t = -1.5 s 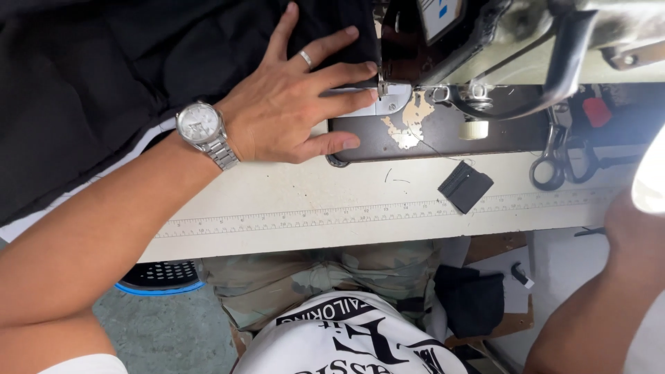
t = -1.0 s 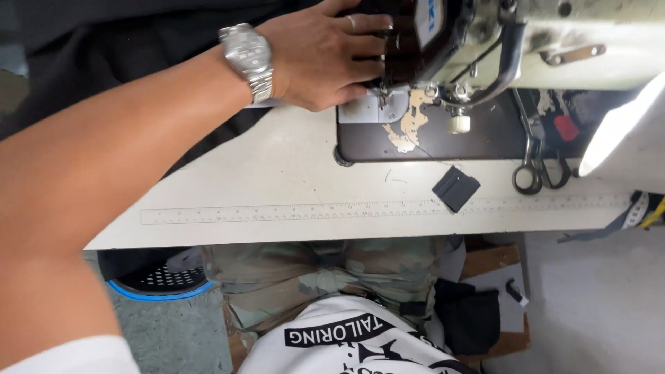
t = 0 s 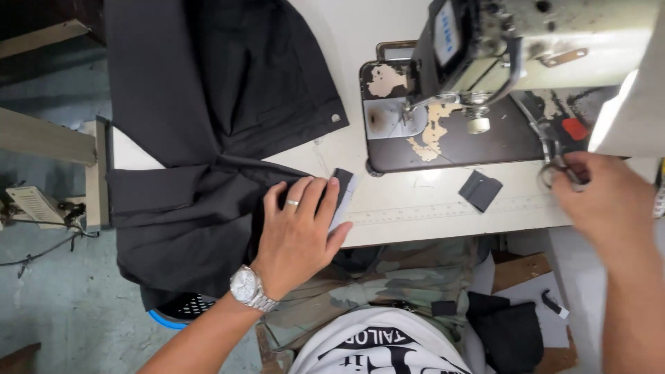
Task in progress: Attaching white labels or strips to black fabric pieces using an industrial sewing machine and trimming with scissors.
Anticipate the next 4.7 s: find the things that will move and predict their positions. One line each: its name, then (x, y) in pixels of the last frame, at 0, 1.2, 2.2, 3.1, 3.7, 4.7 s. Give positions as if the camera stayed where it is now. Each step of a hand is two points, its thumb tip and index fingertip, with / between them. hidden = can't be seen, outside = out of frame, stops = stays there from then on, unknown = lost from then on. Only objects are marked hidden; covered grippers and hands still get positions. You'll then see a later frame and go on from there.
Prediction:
large metal tailor's scissors: (547, 140) (382, 203) (377, 182) (365, 199) (383, 184) (411, 227)
left hand: (351, 223)/(334, 184) (352, 213)/(337, 191) (345, 210)/(336, 190) (348, 212)/(339, 195) (340, 208)/(333, 193) (342, 211)/(330, 194)
right hand: (553, 173)/(562, 164) (396, 251)/(405, 226) (378, 229)/(402, 212) (376, 233)/(393, 212) (377, 221)/(399, 206) (443, 282)/(443, 281)

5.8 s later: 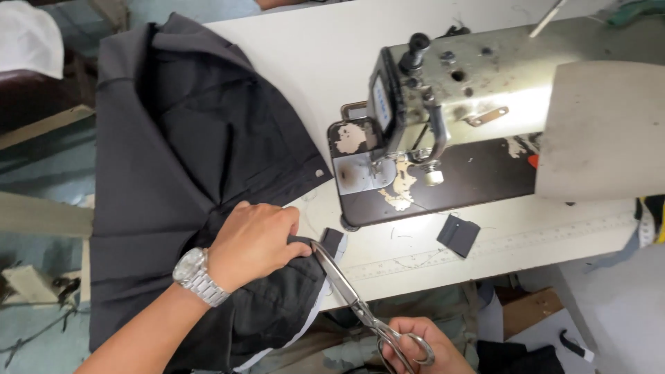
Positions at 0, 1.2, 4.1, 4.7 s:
black trousers with white waistband lining: (203, 203) (210, 220) (168, 221) (154, 245)
large metal tailor's scissors: (359, 306) (370, 327) (377, 299) (481, 170)
left hand: (308, 249)/(286, 237) (314, 232)/(314, 203) (337, 312)/(323, 286) (242, 288)/(244, 274)
right hand: (402, 327)/(386, 348) (420, 368)/outside (415, 321)/(401, 332) (482, 204)/(513, 196)

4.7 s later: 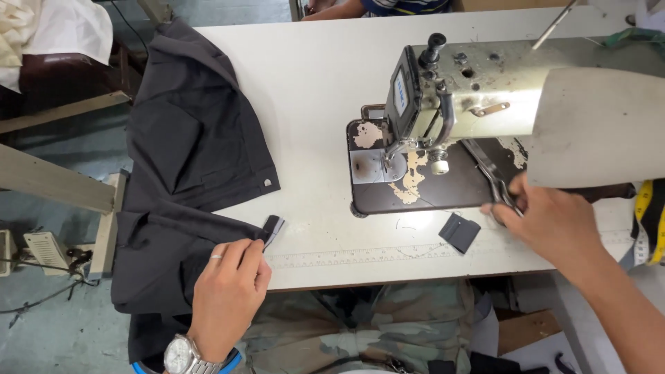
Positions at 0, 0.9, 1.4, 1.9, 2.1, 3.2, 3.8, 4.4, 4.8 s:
black trousers with white waistband lining: (192, 197) (193, 349) outside (380, 347) (403, 337) (392, 321) (391, 334) (390, 329) (387, 309)
large metal tailor's scissors: (490, 173) (488, 168) (488, 168) (488, 168) (488, 168) (488, 168) (488, 168) (520, 205) (472, 330)
right hand: (488, 209)/(519, 205) outside (418, 335)/(423, 321) (409, 296)/(408, 294) (416, 286)/(410, 281) (448, 214)/(450, 231) (496, 200)/(503, 183) (531, 250)/(534, 250) outside/(488, 368)

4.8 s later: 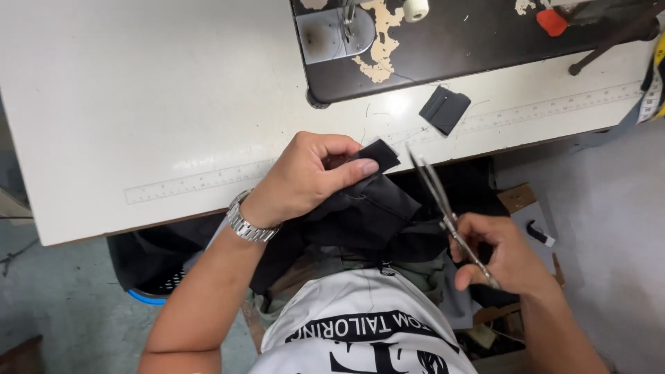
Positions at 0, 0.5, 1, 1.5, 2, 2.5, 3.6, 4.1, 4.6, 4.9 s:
black trousers with white waistband lining: (343, 223) (355, 232) (352, 235) (376, 240) (365, 235) (366, 236) (359, 239) (380, 244) (379, 232) (366, 240)
large metal tailor's scissors: (450, 223) (437, 217) (440, 224) (525, 71) (504, 216) (412, 264) (422, 220) (494, 34) (480, 17) (477, 21)
left hand: (375, 163)/(346, 180) (390, 181)/(390, 184) (388, 186)/(394, 190) (385, 194)/(394, 200) (382, 176)/(380, 178) (366, 160)/(360, 173) (379, 191)/(379, 179) (377, 237)/(387, 231) (371, 240)/(383, 234) (383, 215)/(386, 204)
right hand: (458, 282)/(465, 254) (435, 281)/(454, 245) (431, 265)/(457, 259) (490, 123)/(561, 122) (494, 253)/(494, 242) (455, 305)/(423, 305) (429, 256)/(426, 253) (466, 80)/(530, 79) (487, 58)/(503, 54) (416, 190)/(413, 156)

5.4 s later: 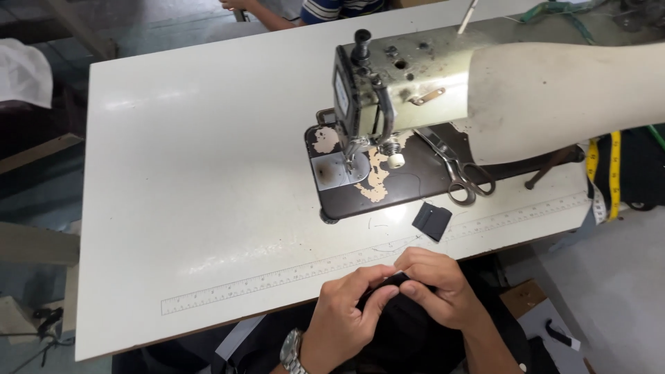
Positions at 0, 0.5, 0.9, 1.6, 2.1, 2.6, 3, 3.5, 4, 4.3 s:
black trousers with white waistband lining: (395, 338) (378, 327) (376, 328) (360, 327) (364, 325) (371, 325) stops
left hand: (395, 288)/(393, 270) (379, 264)/(376, 259) (383, 274)/(379, 262) (375, 275)/(376, 263) (376, 269)/(376, 258) stops
right hand: (402, 283)/(398, 287) (393, 257)/(417, 271) (391, 257)/(409, 271) (403, 268)/(405, 269) (395, 259)/(411, 266) (391, 263)/(412, 269) (392, 261)/(410, 268) (391, 262)/(408, 270) stops

